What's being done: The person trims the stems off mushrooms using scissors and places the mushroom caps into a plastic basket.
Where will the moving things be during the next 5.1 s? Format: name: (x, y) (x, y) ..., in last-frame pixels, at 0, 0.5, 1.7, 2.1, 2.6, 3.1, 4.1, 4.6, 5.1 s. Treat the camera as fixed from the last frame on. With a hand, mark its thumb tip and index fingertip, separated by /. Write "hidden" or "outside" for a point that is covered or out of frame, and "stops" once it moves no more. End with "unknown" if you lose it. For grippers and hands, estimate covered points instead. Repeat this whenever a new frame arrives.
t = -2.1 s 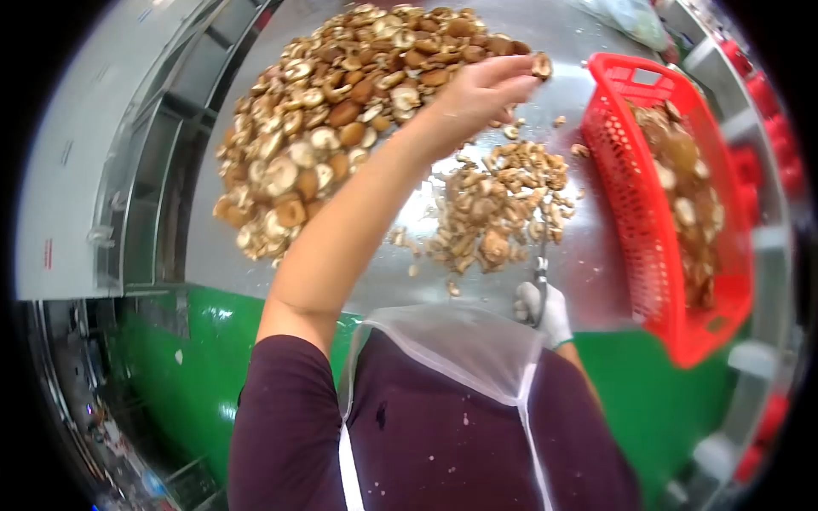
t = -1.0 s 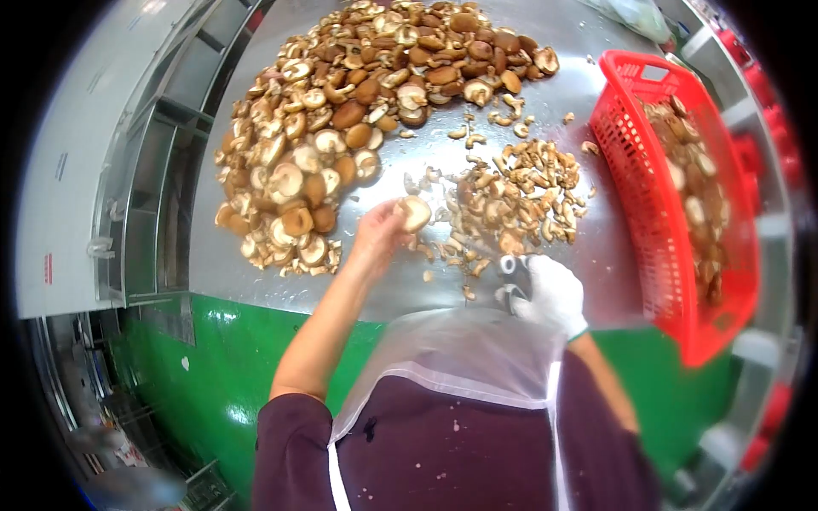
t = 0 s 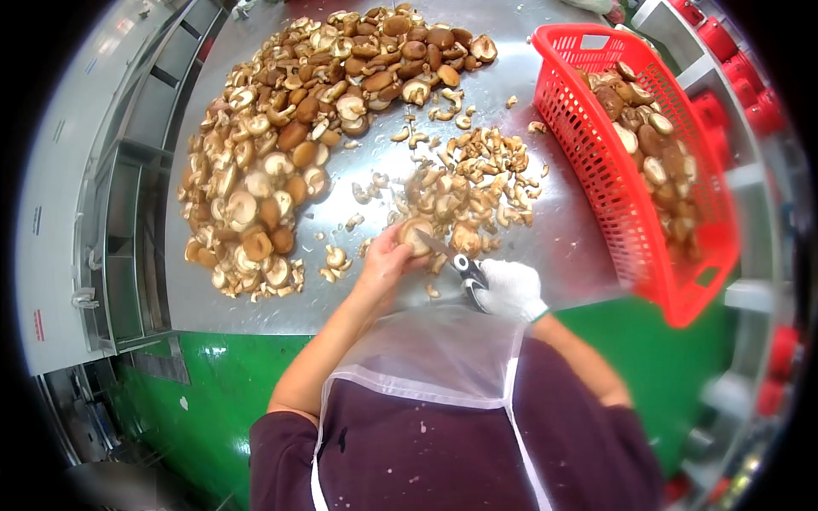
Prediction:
black and white scissors: (460, 263) (514, 261) (469, 253) (459, 256) (463, 251) (458, 247) (520, 262) (511, 253) (463, 268)
long-stemmed shiitake mushroom: hidden hidden (387, 198) (395, 206) (415, 212) (418, 224) hidden hidden hidden
white-gilled shiitake mushroom: hidden hidden (308, 232) (308, 232) (308, 232) (308, 232) (308, 232) (318, 223) (330, 212)
left hand: (411, 246)/(420, 225) (537, 154)/(530, 113) (370, 188)/(387, 180) (378, 207)/(387, 186) (396, 217)/(404, 194) (403, 222)/(416, 206) (627, 231)/(639, 196) (307, 235)/(301, 214) (336, 217)/(333, 207)
right hand: (470, 282)/(486, 281) (505, 281)/(505, 289) (474, 273)/(491, 267) (469, 276)/(487, 276) (478, 271)/(495, 268) (472, 268)/(487, 272) (503, 277)/(504, 279) (495, 272)/(498, 275) (459, 288)/(477, 277)

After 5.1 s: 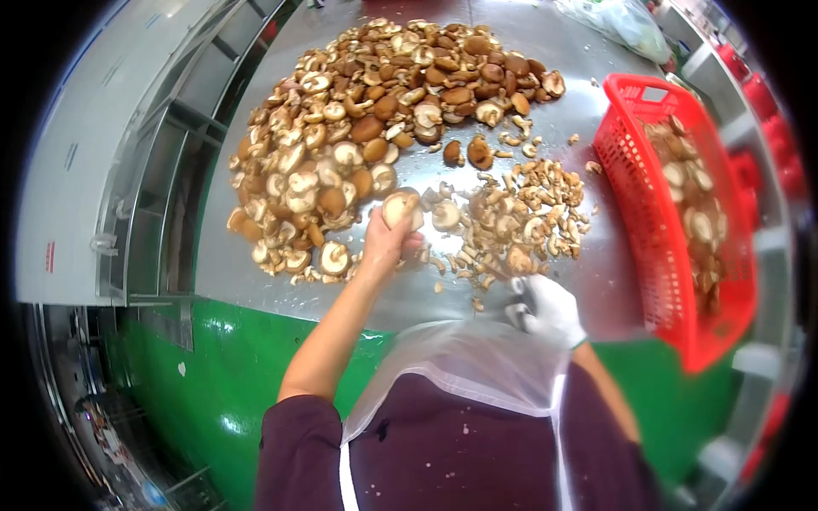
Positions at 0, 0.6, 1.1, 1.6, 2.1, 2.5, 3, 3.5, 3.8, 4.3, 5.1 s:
black and white scissors: (518, 286) (513, 267) (512, 261) (562, 282) (564, 273) (543, 287) (520, 263) (513, 270) (541, 289) (567, 283) (533, 261)
white-gilled shiitake mushroom: (401, 210) (468, 225) (485, 235) (556, 188) hidden hidden hidden hidden hidden hidden hidden
small pale shiitake mushroom: (446, 215) (446, 215) (446, 215) (446, 215) (446, 215) (423, 202) (467, 234) (471, 241) (466, 233) hidden hidden
small brown shiitake mushroom: (452, 153) (452, 153) (452, 153) (452, 153) (452, 153) (452, 153) (452, 153) (452, 153) (452, 153) (452, 153) (482, 207)
left hand: (406, 215)/(403, 205) (470, 235)/(470, 210) (480, 244)/(486, 223) (557, 187)/(565, 175) (422, 208)/(422, 195) (417, 184)/(427, 185) (452, 211)/(482, 219) (454, 211)/(489, 225) (460, 208)/(481, 219) (519, 161)/(518, 135) (477, 213)/(490, 190)
right hand: (512, 304)/(528, 296) (518, 290)/(530, 282) (518, 285)/(529, 286) (543, 294)/(542, 302) (544, 291)/(544, 300) (529, 297)/(540, 297) (536, 280)/(548, 271) (525, 291)/(539, 293) (528, 297)/(536, 301) (547, 295)/(547, 301) (535, 280)/(548, 272)

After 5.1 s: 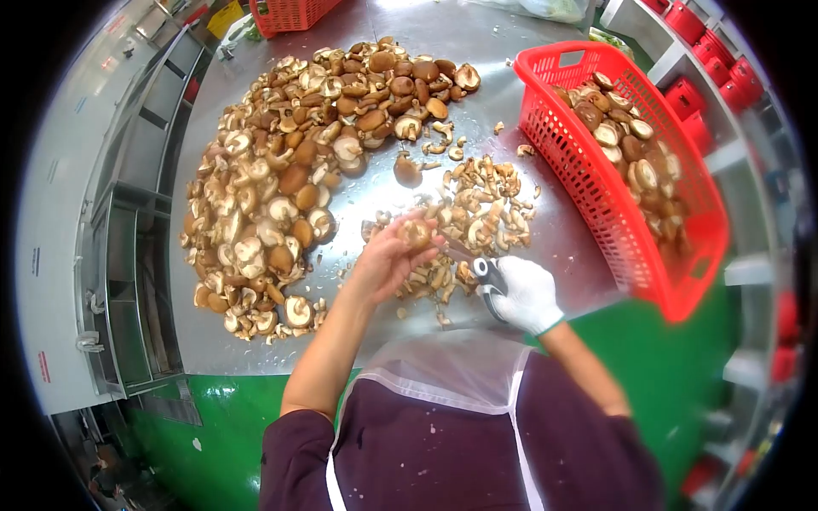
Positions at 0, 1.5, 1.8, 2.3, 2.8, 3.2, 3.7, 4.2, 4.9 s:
black and white scissors: (479, 268) (524, 281) (519, 274) (506, 279) (483, 287) (430, 290) (430, 276) (451, 293) (446, 286)
round white-gilled shiitake mushroom: (298, 310) (298, 310) (298, 310) (298, 310) (324, 298) (343, 272) (383, 264) (395, 263) (408, 265)
left hand: (410, 241)/(419, 213) (473, 194)/(469, 187) (330, 300)/(323, 294) (297, 313)/(295, 314) (329, 296)/(316, 291) (351, 275)/(344, 265) (391, 276)/(394, 265) (396, 277)/(400, 266) (404, 280)/(407, 262)
right hand: (486, 287)/(497, 274) (506, 298)/(509, 300) (503, 290)/(505, 292) (491, 286)/(495, 288) (471, 301)/(480, 295) (445, 305)/(458, 292) (447, 293)/(461, 279) (448, 300)/(463, 301) (459, 301)/(475, 298)

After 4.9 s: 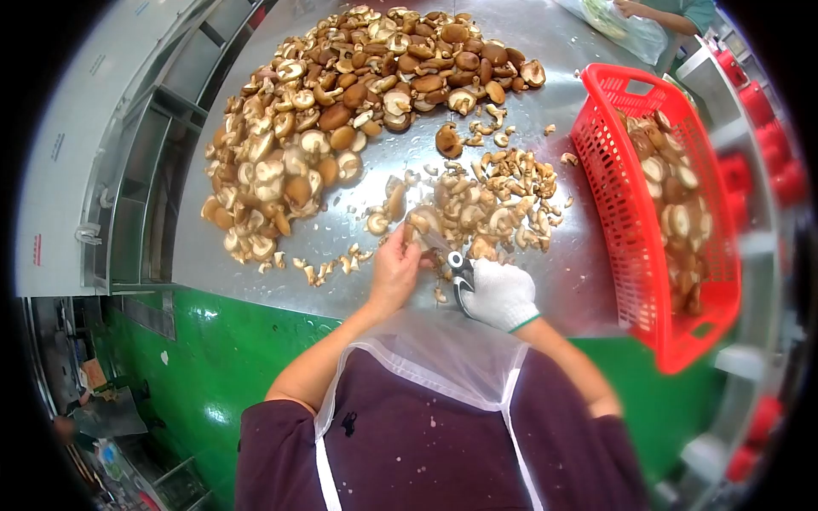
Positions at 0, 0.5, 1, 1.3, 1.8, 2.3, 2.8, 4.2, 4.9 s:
black and white scissors: (455, 261) (518, 260) (528, 275) (528, 272) (525, 268) (478, 257) (480, 259) (532, 273) (533, 287)
broad pale shiitake mushroom: hidden hidden hidden hidden (360, 205) (407, 204) (424, 230) hidden hidden
left hand: (415, 242)/(423, 226) (401, 226)/(408, 218) (599, 220)/(615, 157) (328, 190)/(323, 169) (370, 165)/(366, 159) (388, 181)/(414, 182) (416, 201)/(442, 214) (428, 229)/(439, 212) (473, 150)/(465, 114)
right hand: (464, 280)/(480, 282) (499, 286)/(500, 297) (509, 292)/(509, 296) (509, 290)/(509, 293) (505, 285)/(505, 291) (479, 280)/(490, 265) (498, 276)/(511, 261) (507, 288)/(508, 290) (508, 297)/(511, 296)

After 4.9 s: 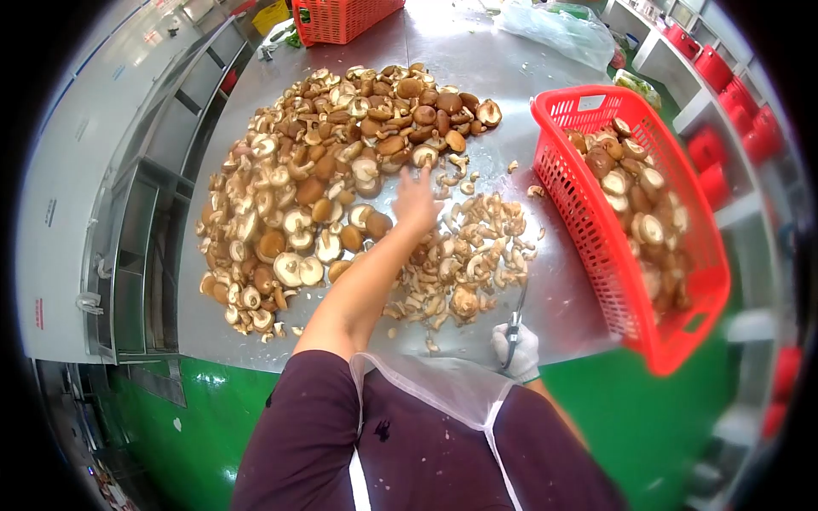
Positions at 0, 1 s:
black and white scissors: (516, 322) (443, 310)
left hand: (441, 205)/(428, 171) (401, 303)/(399, 251)
right hand: (495, 336)/(497, 334) (453, 331)/(468, 326)

